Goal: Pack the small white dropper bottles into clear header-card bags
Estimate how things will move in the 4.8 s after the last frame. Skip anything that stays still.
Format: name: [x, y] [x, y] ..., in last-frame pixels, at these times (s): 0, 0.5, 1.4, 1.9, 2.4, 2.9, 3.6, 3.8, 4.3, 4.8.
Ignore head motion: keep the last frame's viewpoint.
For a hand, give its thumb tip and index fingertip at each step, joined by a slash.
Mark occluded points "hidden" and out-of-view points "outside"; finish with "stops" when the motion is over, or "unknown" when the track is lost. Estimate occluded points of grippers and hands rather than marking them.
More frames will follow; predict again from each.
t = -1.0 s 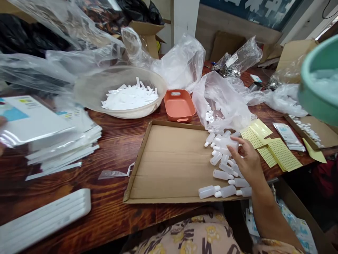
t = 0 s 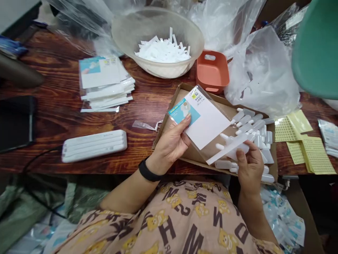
clear header-card bag: [202, 121] [204, 124] [210, 131] [216, 136] [218, 142] [214, 135] [215, 135] [217, 129] [207, 127] [196, 112]
pair of white dropper bottles: [232, 147] [227, 146] [216, 138] [219, 136] [219, 139] [217, 137] hidden hidden hidden hidden
white adhesive backing strip: [227, 149] [235, 155] [235, 158] [241, 168] [248, 173] [247, 164] [212, 163] [210, 158] [204, 148] [197, 138]
left hand: [191, 114]/[191, 102] [202, 118]/[198, 113] [226, 139]/[218, 132] [226, 135]/[221, 127] [228, 140]/[223, 131] [223, 135]/[217, 124] [212, 144]/[216, 139] [212, 143]/[215, 133] [207, 134]/[207, 130] [189, 123]/[180, 101]
right hand: [238, 150]/[240, 143] [233, 155]/[237, 146] [219, 157]/[228, 138] [217, 152]/[227, 137] [216, 152]/[230, 136] [225, 150]/[224, 153] [224, 154]/[217, 149] [211, 159]/[210, 156] [198, 152]/[201, 154] [174, 183]/[183, 183]

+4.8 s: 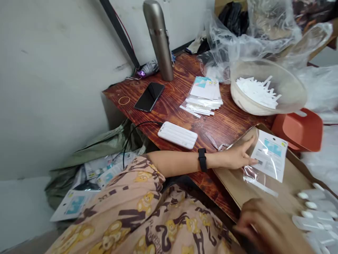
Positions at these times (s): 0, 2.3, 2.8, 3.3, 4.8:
clear header-card bag: [268, 158] hidden hidden [272, 184] [277, 206]
left hand: [268, 170]/[253, 137] [289, 198]/outside unknown
right hand: [247, 226]/[243, 229] [261, 194]/[237, 164] [280, 207]/[257, 172] unknown

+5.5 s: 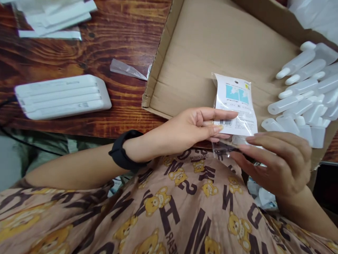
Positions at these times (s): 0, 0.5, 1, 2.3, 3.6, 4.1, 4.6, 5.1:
clear header-card bag: [235, 108] [227, 102] [227, 101] [223, 99] [227, 124] [248, 149] [286, 142] [297, 147]
left hand: [222, 129]/[240, 115] [222, 134]/[237, 108] [225, 132]/[234, 102] [222, 140]/[241, 102] [204, 135]/[216, 106] [283, 157]/[292, 161] unknown
right hand: [239, 152]/[238, 143] [224, 131]/[225, 135] [222, 128]/[224, 131] [222, 125]/[222, 131] [259, 148]/[259, 151] [337, 176]/[318, 164] [292, 153]/[287, 152] [317, 158]/[304, 164]

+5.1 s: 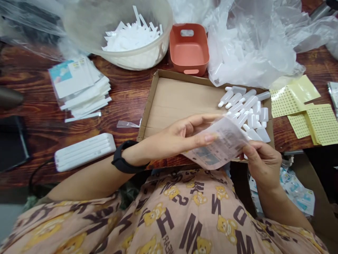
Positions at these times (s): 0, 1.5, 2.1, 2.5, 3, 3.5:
clear header-card bag: [218, 143] [200, 166] [202, 166] [202, 166] [203, 166] [236, 137]
left hand: [222, 135]/[231, 127] [207, 160]/[214, 170] [209, 161]/[214, 166] [207, 162]/[212, 163] [208, 143]/[211, 139] [236, 166]/[230, 157]
right hand: [240, 147]/[238, 153] [218, 155]/[224, 157] [217, 154]/[224, 156] [217, 153]/[224, 157] [222, 154]/[230, 158] [274, 151]/[266, 157]

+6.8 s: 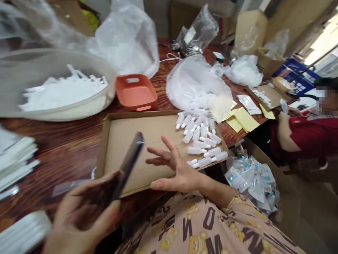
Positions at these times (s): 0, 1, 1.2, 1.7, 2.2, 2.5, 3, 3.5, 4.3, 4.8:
black smartphone: [127, 169] [182, 162] [177, 155] [160, 153] [165, 155] [164, 155] [157, 154] [155, 155] [159, 155] [159, 156]
left hand: [112, 201]/[106, 185] [163, 172]/[177, 163] [159, 173]/[169, 160] [145, 174]/[156, 159] [147, 177]/[159, 162] [148, 178]/[158, 163] [142, 177]/[153, 162] [139, 179]/[152, 162] [145, 181]/[152, 163] [143, 182]/[154, 166]
right hand: [146, 198]/[157, 136] [193, 165]/[181, 139] [188, 158]/[184, 136] [176, 195]/[162, 185] [184, 150]/[177, 135] [188, 155]/[183, 136] [187, 178]/[172, 174] [177, 179]/[163, 169] [167, 187]/[155, 170] [184, 173]/[173, 157]

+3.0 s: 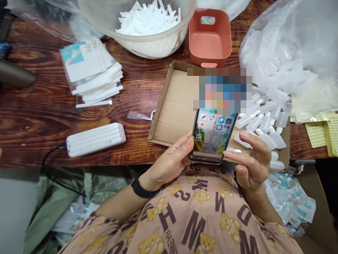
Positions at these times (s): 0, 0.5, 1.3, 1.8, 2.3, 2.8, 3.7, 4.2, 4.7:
left hand: [197, 139]/[206, 129] [195, 140]/[205, 129] [200, 146]/[209, 130] [197, 146]/[206, 133] [194, 144]/[203, 133] [192, 142]/[201, 130] [192, 142]/[199, 131] [191, 144]/[197, 133] [190, 145]/[199, 133]
right hand: [239, 167]/[224, 154] [229, 162]/[220, 144] [219, 165]/[212, 140] [242, 162]/[239, 138] [239, 160]/[238, 138] [236, 162]/[234, 141] [234, 161]/[231, 142] [234, 163]/[232, 144] [233, 165]/[232, 147]

